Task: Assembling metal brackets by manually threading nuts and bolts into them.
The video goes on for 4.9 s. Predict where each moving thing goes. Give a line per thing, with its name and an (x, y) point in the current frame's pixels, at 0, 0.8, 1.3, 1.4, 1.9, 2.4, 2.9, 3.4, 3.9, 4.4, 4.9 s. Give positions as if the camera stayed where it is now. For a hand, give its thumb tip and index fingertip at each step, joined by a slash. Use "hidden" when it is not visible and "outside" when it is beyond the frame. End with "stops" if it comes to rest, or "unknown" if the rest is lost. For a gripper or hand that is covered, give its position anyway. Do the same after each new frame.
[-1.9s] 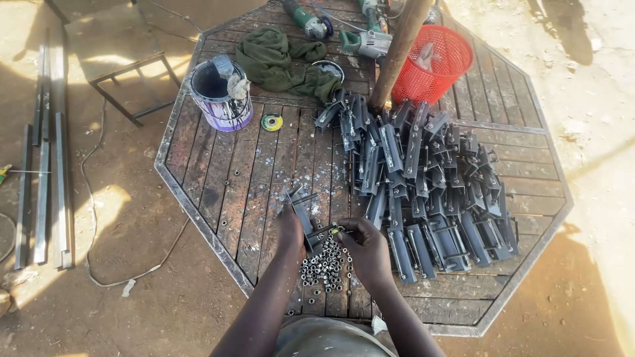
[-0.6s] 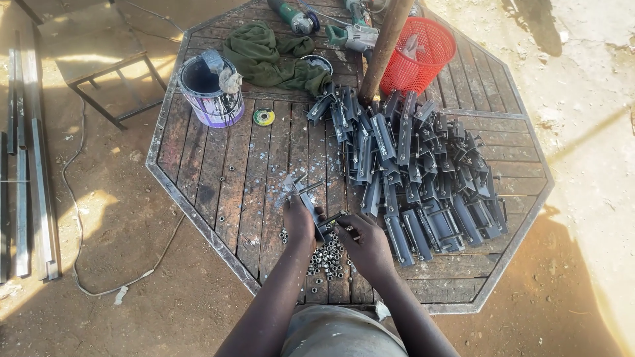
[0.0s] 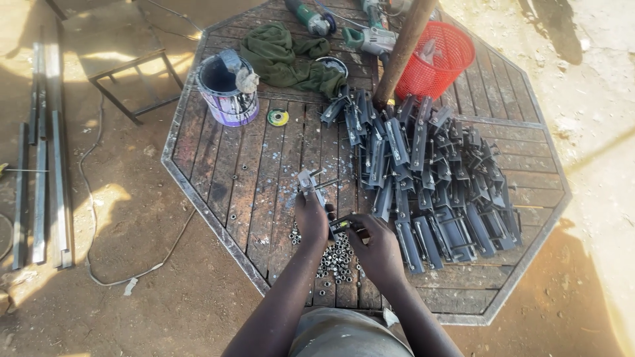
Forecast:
gray metal bracket with bolts: (317, 201) (310, 142) (333, 152) (336, 151) (330, 153) (333, 156) (338, 160) (340, 162) (343, 160) (341, 165) (335, 167)
left hand: (306, 187)/(312, 190) (302, 123)/(318, 134) (325, 137)/(330, 139) (328, 137)/(334, 140) (316, 135)/(323, 142) (322, 144)/(327, 145) (329, 150)/(334, 151) (330, 150)/(336, 151) (335, 147)/(338, 151) (333, 152)/(332, 155) (322, 149)/(336, 154)
right hand: (349, 230)/(348, 217) (348, 179)/(346, 167) (368, 181)/(366, 173) (369, 182)/(367, 178) (370, 173)/(369, 189) (371, 189)/(367, 183) (375, 197)/(368, 194) (373, 192)/(370, 185) (375, 186)/(378, 202) (370, 195)/(377, 200) (362, 210)/(369, 205)

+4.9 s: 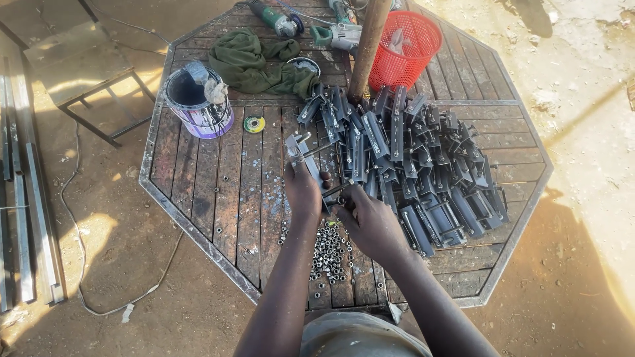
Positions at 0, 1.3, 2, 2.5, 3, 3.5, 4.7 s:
gray metal bracket with bolts: (310, 169) (310, 213) (286, 206) (266, 218) (268, 213) (318, 213) (319, 220)
left hand: (293, 152)/(309, 155) (303, 212)/(308, 204) (277, 201)/(280, 197) (254, 209)/(259, 209) (257, 208)/(264, 202) (302, 205)/(315, 202) (308, 213)/(314, 211)
right hand: (338, 209)/(345, 203) (355, 228)/(358, 256) (334, 230)/(332, 234) (310, 244)/(306, 240) (316, 235)/(314, 220) (353, 202)/(349, 203) (341, 198)/(342, 197)

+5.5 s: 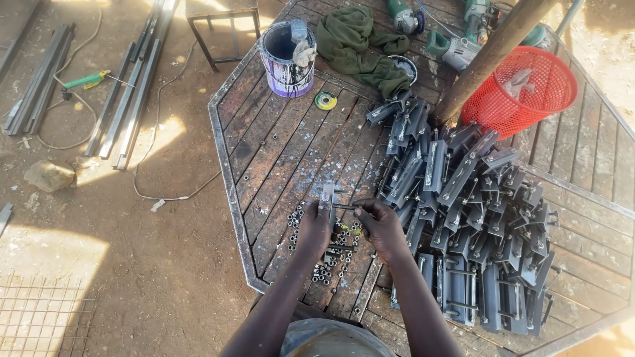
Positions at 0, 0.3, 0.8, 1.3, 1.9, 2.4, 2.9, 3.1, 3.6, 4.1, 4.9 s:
gray metal bracket with bolts: (328, 214) (329, 214) (334, 221) (334, 221) (338, 221) (339, 221) (340, 221) (342, 220) (341, 220) (338, 216) (292, 168)
left hand: (324, 203)/(331, 208) (322, 203)/(330, 208) (325, 209)/(330, 213) (330, 207)/(337, 213) (334, 210)/(338, 215) (339, 208)/(342, 215) (339, 208)/(343, 214) (340, 208)/(344, 215) (339, 208)/(343, 216) (334, 207)/(338, 214) (294, 170)/(288, 172)
right hand: (357, 211)/(356, 205) (356, 205)/(355, 199) (368, 208)/(357, 231) (383, 223)/(379, 215) (373, 207)/(374, 198) (368, 204)/(370, 202) (365, 204)/(369, 198) (366, 201)/(371, 205) (361, 206)/(367, 204) (352, 204)/(360, 202) (416, 167)/(434, 159)

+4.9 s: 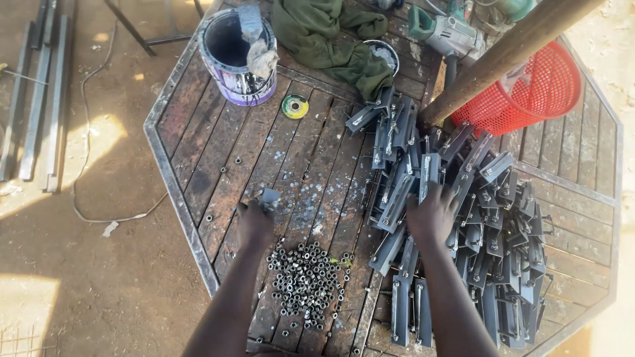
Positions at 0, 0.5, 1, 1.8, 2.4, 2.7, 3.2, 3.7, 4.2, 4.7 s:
gray metal bracket with bolts: (265, 204) (255, 204) (249, 214) stops
gray metal bracket with bolts: (430, 178) (429, 179) (386, 232) (289, 283) (298, 274) (303, 287) (295, 277) (297, 280) (295, 264) (299, 272)
left hand: (268, 211)/(261, 210) (258, 215)/(246, 211) (299, 234)/(304, 229) (266, 266)/(296, 262) (280, 256)/(300, 254) (295, 266)/(310, 279) (274, 260)/(283, 260) (273, 261)/(278, 259) (274, 253)/(287, 254) (279, 253)/(280, 251)
right hand: (412, 197)/(431, 186) (419, 185)/(447, 174) (397, 226)/(385, 215) (316, 288)/(316, 262) (329, 274)/(333, 264) (339, 273)/(338, 269) (338, 300)/(340, 292) (332, 307)/(333, 289) (339, 305)/(334, 291) (338, 294)/(332, 296)

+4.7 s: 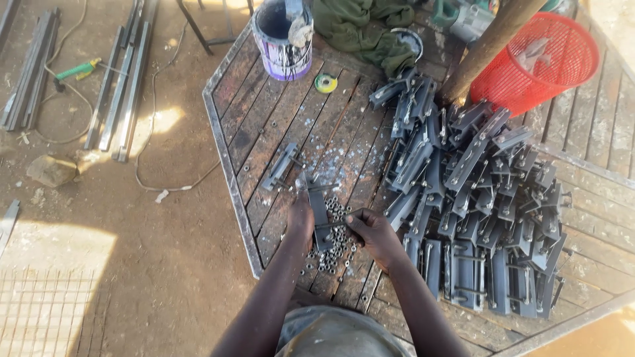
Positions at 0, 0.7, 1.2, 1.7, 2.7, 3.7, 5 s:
left hand: (303, 190)/(304, 197) (295, 196)/(304, 196) (296, 197)/(307, 204) (302, 196)/(313, 202) (286, 197)/(300, 202) (291, 189)/(295, 194) (288, 188)/(296, 196)
right hand: (350, 218)/(345, 222) (348, 220)/(344, 225) (341, 222)/(342, 212) (347, 225)/(343, 232) (356, 216)/(348, 213) (327, 228)/(324, 222) (326, 225)/(328, 218)

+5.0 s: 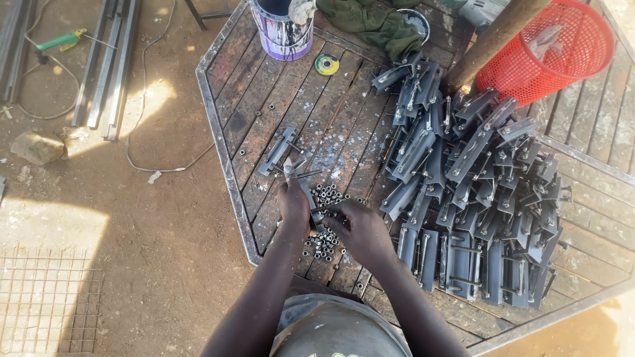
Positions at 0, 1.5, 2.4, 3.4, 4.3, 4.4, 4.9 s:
gray metal bracket with bolts: (308, 198) (309, 200) (313, 206) (327, 221) (394, 207) (414, 207) (382, 181)
left hand: (286, 176)/(294, 183) (287, 178)/(294, 185) (299, 182)/(299, 186) (316, 191)/(316, 188) (404, 171)/(400, 177) (428, 174)/(421, 178) (385, 145)/(384, 151)
right hand: (325, 217)/(327, 210) (348, 224)/(346, 213) (358, 203)/(355, 200) (363, 188)/(355, 213) (444, 185)/(419, 195) (469, 190)/(453, 192) (442, 158)/(416, 172)

